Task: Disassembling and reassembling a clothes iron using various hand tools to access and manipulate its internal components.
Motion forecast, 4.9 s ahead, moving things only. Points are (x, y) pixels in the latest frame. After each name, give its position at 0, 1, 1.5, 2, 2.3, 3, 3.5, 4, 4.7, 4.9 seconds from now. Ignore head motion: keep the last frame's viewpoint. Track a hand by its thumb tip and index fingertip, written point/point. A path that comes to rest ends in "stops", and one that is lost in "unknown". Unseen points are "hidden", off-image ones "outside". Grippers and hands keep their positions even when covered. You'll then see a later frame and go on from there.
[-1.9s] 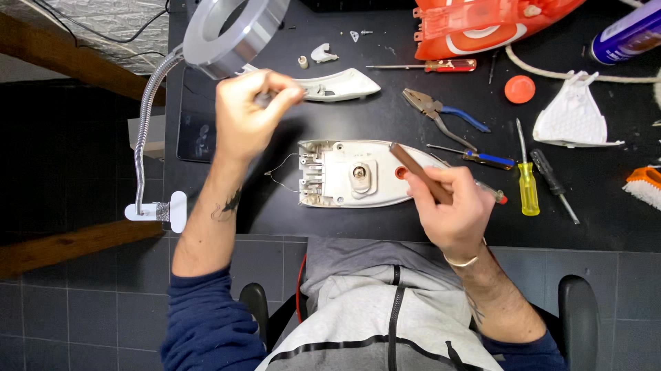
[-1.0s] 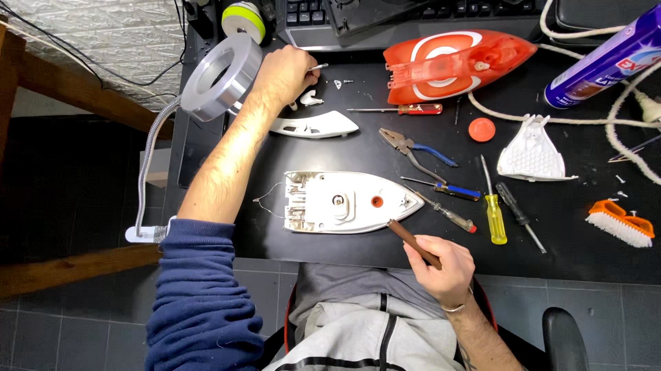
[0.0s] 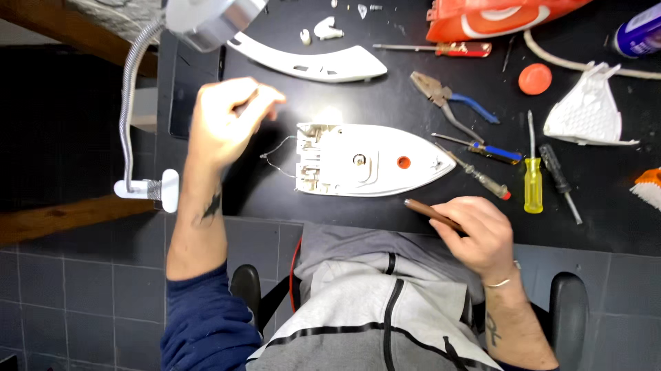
left hand: (281, 90)/(279, 118) (339, 217)/(319, 196) (326, 195)/(316, 182) (324, 195)/(317, 183) (327, 197)/(311, 169) stops
right hand: (434, 211)/(437, 206) (362, 230)/(366, 212) (330, 198)/(350, 188) (314, 205)/(326, 180) (314, 192)/(322, 179) (314, 195)/(330, 173) (331, 202)/(300, 179) (324, 213)/(323, 175) (322, 188)/(317, 171) (336, 196)/(322, 180)

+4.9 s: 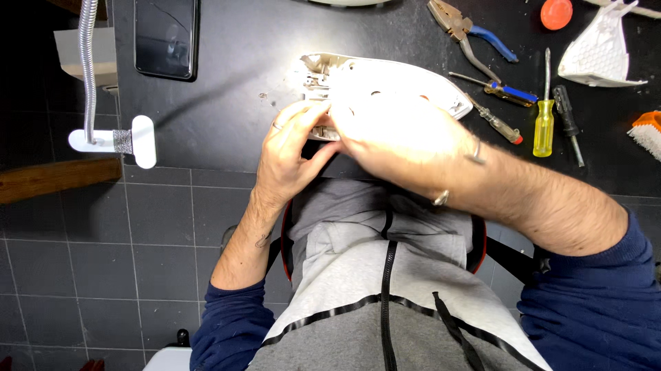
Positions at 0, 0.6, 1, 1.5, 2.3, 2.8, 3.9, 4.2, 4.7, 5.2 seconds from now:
brown magnetic rod: hidden hidden hidden hidden hidden hidden (467, 165) (406, 131) (378, 118) (386, 120)
stubby red and black screwdriver: hidden hidden hidden hidden hidden hidden (252, 127) (286, 137) (296, 139) (296, 139)
left hand: (343, 138)/(325, 105) (345, 137)/(331, 105) (344, 136)/(331, 107) (350, 140)/(332, 102) (352, 130)/(358, 90) (361, 128)/(365, 113) (290, 120)/(273, 113) (321, 142)/(303, 124) (320, 136)/(312, 126) (320, 136)/(315, 126)
right hand: (373, 131)/(357, 111) (371, 124)/(383, 120) (367, 120)/(372, 120) (366, 140)/(363, 141) (344, 145)/(348, 135) (340, 128)/(354, 114) (454, 167)/(463, 156) (391, 129)/(396, 122) (385, 118)/(386, 115) (390, 120)/(388, 115)

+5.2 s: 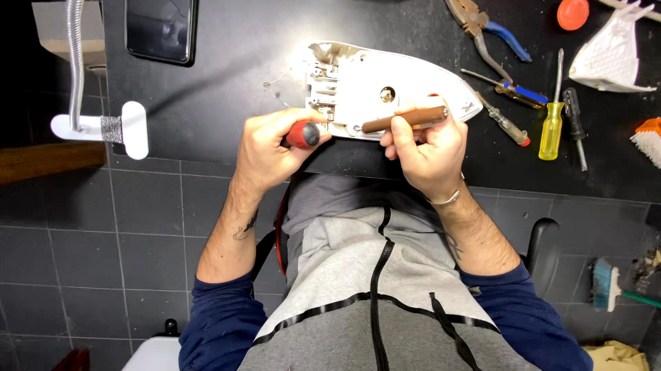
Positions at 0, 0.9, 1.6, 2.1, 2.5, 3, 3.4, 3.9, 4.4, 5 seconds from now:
brown magnetic rod: (404, 120) (413, 125) (437, 118) (440, 114) (433, 122) (425, 130) (446, 136) (468, 161) (460, 164) (462, 160)
stubby red and black screwdriver: (304, 135) (305, 135) (336, 145) (401, 116) (390, 79) (392, 60) outside outside outside outside
small metal screw: (357, 128) (360, 129) (395, 114) (398, 114) (400, 106) (409, 86) hidden hidden hidden hidden
left hand: (329, 132)/(324, 122) (327, 131)/(322, 123) (361, 132)/(360, 133) (430, 100)/(429, 101) (421, 85)/(414, 80) (424, 73)/(415, 81) (399, 13)/(388, 31) outside outside outside
right hand: (402, 118)/(400, 112) (417, 121)/(415, 115) (455, 116)/(439, 109) (464, 111)/(449, 101) (452, 115)/(439, 112) (439, 131)/(439, 124) (460, 145)/(466, 136) (471, 163)/(483, 158) (460, 165)/(476, 158) (465, 162)/(474, 155)

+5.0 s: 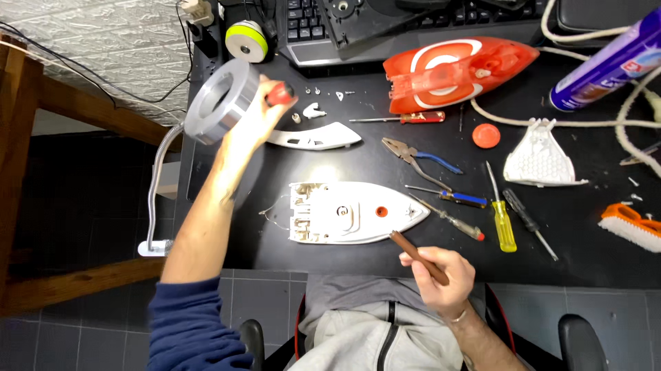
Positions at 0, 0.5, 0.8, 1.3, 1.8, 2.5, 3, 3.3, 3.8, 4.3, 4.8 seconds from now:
white iron base: (354, 212) (354, 212) (354, 212) (354, 212) (354, 212) (354, 212) (354, 212) (354, 212) (348, 213) (344, 212) (340, 213)
brown magnetic rod: (419, 258) (469, 263) (526, 271) (570, 262) (599, 247) (605, 240) stops
stubby red and black screwdriver: (280, 95) (268, 203) (256, 245) (388, 291) (439, 279) (459, 280) (486, 212) (463, 180) (453, 182) stops
thin wire loop with tiny bulb: (271, 212) (271, 212) (271, 212) (271, 212) (271, 212) (271, 212) (271, 212) (271, 212) (271, 212) (274, 223) (271, 226)
left hand: (293, 100)/(284, 93) (301, 212)/(294, 189) (292, 233)/(282, 222) (398, 300)/(394, 268) (449, 298)/(441, 273) (453, 286)/(463, 268) (396, 262)/(388, 244) (282, 236)/(271, 229) (304, 252)/(271, 177) (307, 253)/(275, 176) (298, 253)/(275, 180)
right hand: (416, 260)/(421, 254) (464, 266)/(467, 254) (513, 266)/(522, 264) (571, 258)/(582, 259) (610, 247)/(621, 246) (543, 274)/(547, 275) (474, 215)/(477, 211) (465, 182)/(469, 174) (376, 248)/(381, 197) (381, 245)/(377, 186) (368, 246)/(373, 186)

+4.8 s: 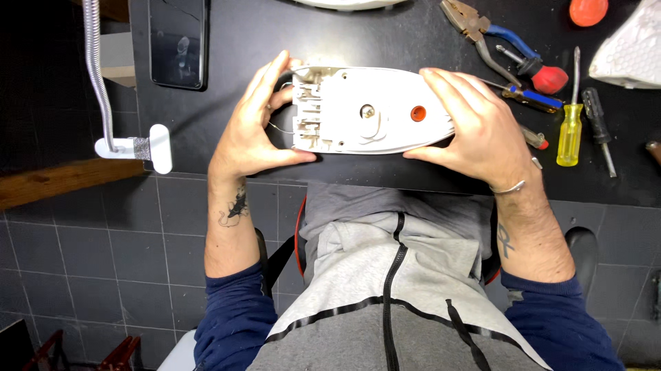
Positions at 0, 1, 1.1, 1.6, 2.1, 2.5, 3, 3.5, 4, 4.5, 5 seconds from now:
left hand: (316, 161)/(283, 55) (309, 159)/(287, 64) (308, 160)/(286, 64) (315, 162)/(292, 64) (317, 165)/(295, 67) (321, 165)/(300, 66) (318, 163)/(299, 67) (296, 97)/(294, 86) (296, 87)/(299, 84) (294, 83)/(296, 86) (290, 80)/(293, 88)
right hand: (402, 156)/(425, 73) (399, 154)/(422, 77) (398, 155)/(422, 78) (403, 155)/(425, 77) (405, 157)/(430, 79) (410, 156)/(430, 79) (404, 156)/(418, 80) (326, 141)/(335, 95) (314, 162)/(323, 101) (310, 156)/(317, 100) (312, 152)/(319, 99)

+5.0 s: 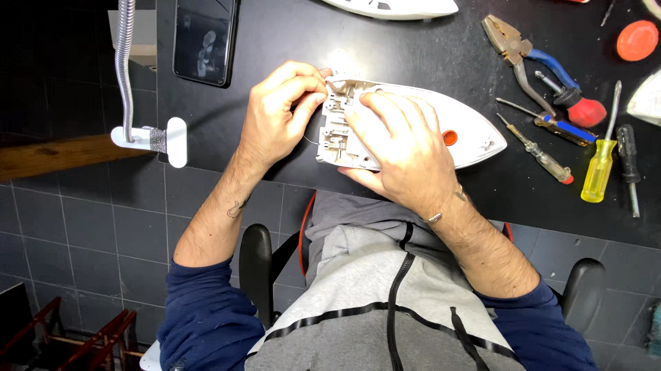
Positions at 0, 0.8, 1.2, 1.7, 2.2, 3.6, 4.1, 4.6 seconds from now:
thin wire loop with tiny bulb: (305, 128) (302, 131) (304, 133) (309, 132) (309, 132) (306, 133) (304, 130) (299, 114)
left hand: (322, 88)/(323, 95) (329, 95)/(331, 90) (329, 95)/(326, 97) (327, 90)/(328, 95) (328, 90)/(327, 94) (327, 93)/(329, 94) (319, 106)/(321, 92) (322, 150)/(327, 142)

